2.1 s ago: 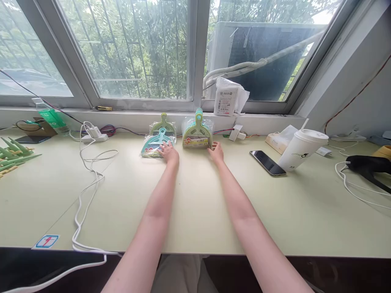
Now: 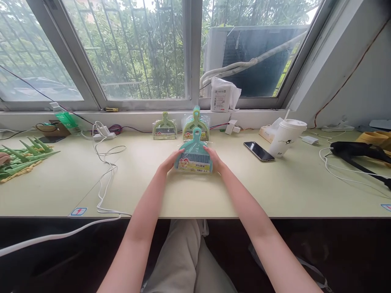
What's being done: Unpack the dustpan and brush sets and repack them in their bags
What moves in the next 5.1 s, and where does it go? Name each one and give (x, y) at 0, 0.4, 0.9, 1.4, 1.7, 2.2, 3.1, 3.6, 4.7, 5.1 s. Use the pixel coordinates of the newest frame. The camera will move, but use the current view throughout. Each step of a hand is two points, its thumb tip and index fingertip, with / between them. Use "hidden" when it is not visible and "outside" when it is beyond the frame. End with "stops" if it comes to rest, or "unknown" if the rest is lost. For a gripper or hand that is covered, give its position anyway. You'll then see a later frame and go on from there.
teal dustpan: (195, 156) (186, 147) (185, 146) (193, 147) (194, 150) (192, 154) (192, 159) (201, 147) (187, 149) (193, 154)
teal hand brush: (195, 153) (186, 147) (184, 145) (192, 146) (193, 149) (191, 153) (190, 158) (200, 146) (186, 149) (192, 152)
clear plastic bag: (195, 155) (186, 148) (185, 147) (193, 149) (193, 151) (189, 155) (178, 164) (152, 154) (150, 156) (150, 156)
colorful label card: (194, 166) (188, 156) (189, 153) (199, 153) (200, 155) (199, 155) (199, 157) (209, 149) (232, 148) (249, 161)
left hand: (185, 149)/(186, 150) (177, 147)/(180, 149) (177, 147)/(179, 147) (189, 156)/(190, 154) (183, 148)/(185, 152) (174, 147)/(175, 150) (175, 150)/(173, 152) (148, 156)/(136, 153) (175, 147)/(180, 149) (184, 148)/(186, 152)
right hand: (203, 145)/(199, 148) (198, 151)/(196, 151) (193, 153)/(192, 158) (201, 151)/(205, 150) (200, 151)/(205, 150) (199, 153)/(204, 150) (200, 156)/(202, 153) (210, 148)/(214, 148) (234, 146)/(220, 146) (223, 142)/(213, 147)

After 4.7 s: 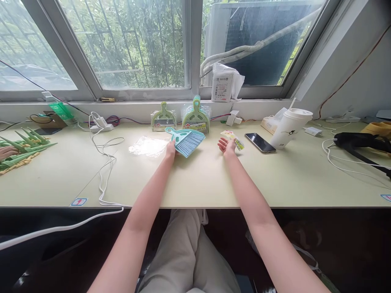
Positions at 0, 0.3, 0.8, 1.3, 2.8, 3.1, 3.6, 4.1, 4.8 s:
teal dustpan: (186, 141) (193, 145) (199, 148) (188, 142) (191, 151) (192, 152) (196, 152) (204, 153) (203, 153)
teal hand brush: (185, 141) (192, 144) (196, 148) hidden (222, 152) (222, 152) (215, 153) (206, 151) (204, 151)
colorful label card: (233, 139) (250, 152) stops
left hand: (174, 139)/(179, 141) (183, 139)/(185, 144) (191, 139)/(193, 147) (176, 138)/(180, 140) (177, 144)/(177, 140) (176, 147)/(178, 143) (183, 150)/(186, 145) (188, 147)/(193, 142) (186, 153)/(191, 145)
right hand: (234, 137)/(220, 138) (224, 133)/(213, 138) (201, 139)/(201, 142) unknown

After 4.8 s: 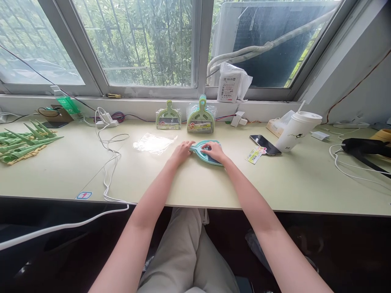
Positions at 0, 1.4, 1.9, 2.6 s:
teal dustpan: (207, 152) (209, 152) (208, 149) (203, 144)
teal hand brush: (208, 151) (209, 151) (209, 146) (202, 143)
left hand: (190, 152)/(196, 144) (190, 151)/(195, 152) (193, 141)/(194, 130) (196, 145)/(193, 138)
right hand: (201, 151)/(202, 149) (202, 151)/(202, 149) (204, 144)/(205, 143) (220, 140)/(221, 137)

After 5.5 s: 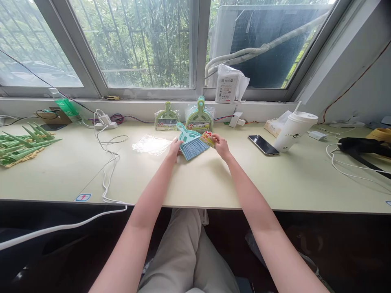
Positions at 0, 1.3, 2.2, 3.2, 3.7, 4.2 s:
colorful label card: (209, 139) (197, 150) (198, 144) (201, 144) stops
left hand: (184, 142)/(184, 140) (193, 142)/(191, 141) (189, 142)/(183, 137) (192, 144)/(186, 138) (191, 143)/(186, 139) (173, 141)/(172, 137)
right hand: (212, 139)/(208, 138) (201, 148)/(199, 148) (202, 143)/(206, 137) (200, 145)/(203, 142) stops

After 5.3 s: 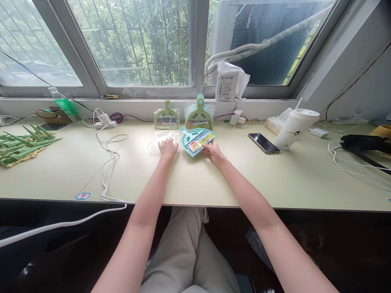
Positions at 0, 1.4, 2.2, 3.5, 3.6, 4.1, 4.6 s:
clear plastic bag: (162, 142) (166, 142) (164, 139) (169, 132) (171, 130) (175, 128) (175, 129)
left hand: (176, 144)/(175, 142) (173, 147)/(177, 146) (167, 144)/(172, 141) (173, 142)/(181, 136) (175, 142)/(182, 136) (177, 141)/(183, 133) (173, 133)/(158, 127)

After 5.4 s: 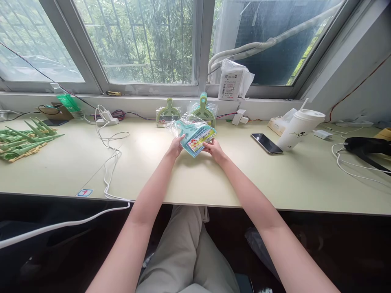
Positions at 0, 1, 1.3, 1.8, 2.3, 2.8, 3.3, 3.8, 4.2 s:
teal dustpan: (196, 137) (197, 134) (202, 131) (197, 135) (199, 134) (202, 130) (193, 135) (199, 129) (203, 129)
teal hand brush: (195, 135) (196, 133) (201, 130) (196, 133) (198, 132) (200, 129) (192, 133) (198, 128) (202, 127)
clear plastic bag: (185, 129) (189, 129) (199, 126) (192, 129) (196, 130) (200, 129) (193, 134) (199, 129) (203, 128)
left hand: (186, 135)/(187, 132) (187, 132)/(193, 133) (190, 131)/(201, 135) (183, 129)/(193, 130) (189, 131)/(194, 130) (198, 137)/(203, 136) (180, 128)/(192, 127) (181, 126)/(190, 126) (200, 140)/(200, 134)

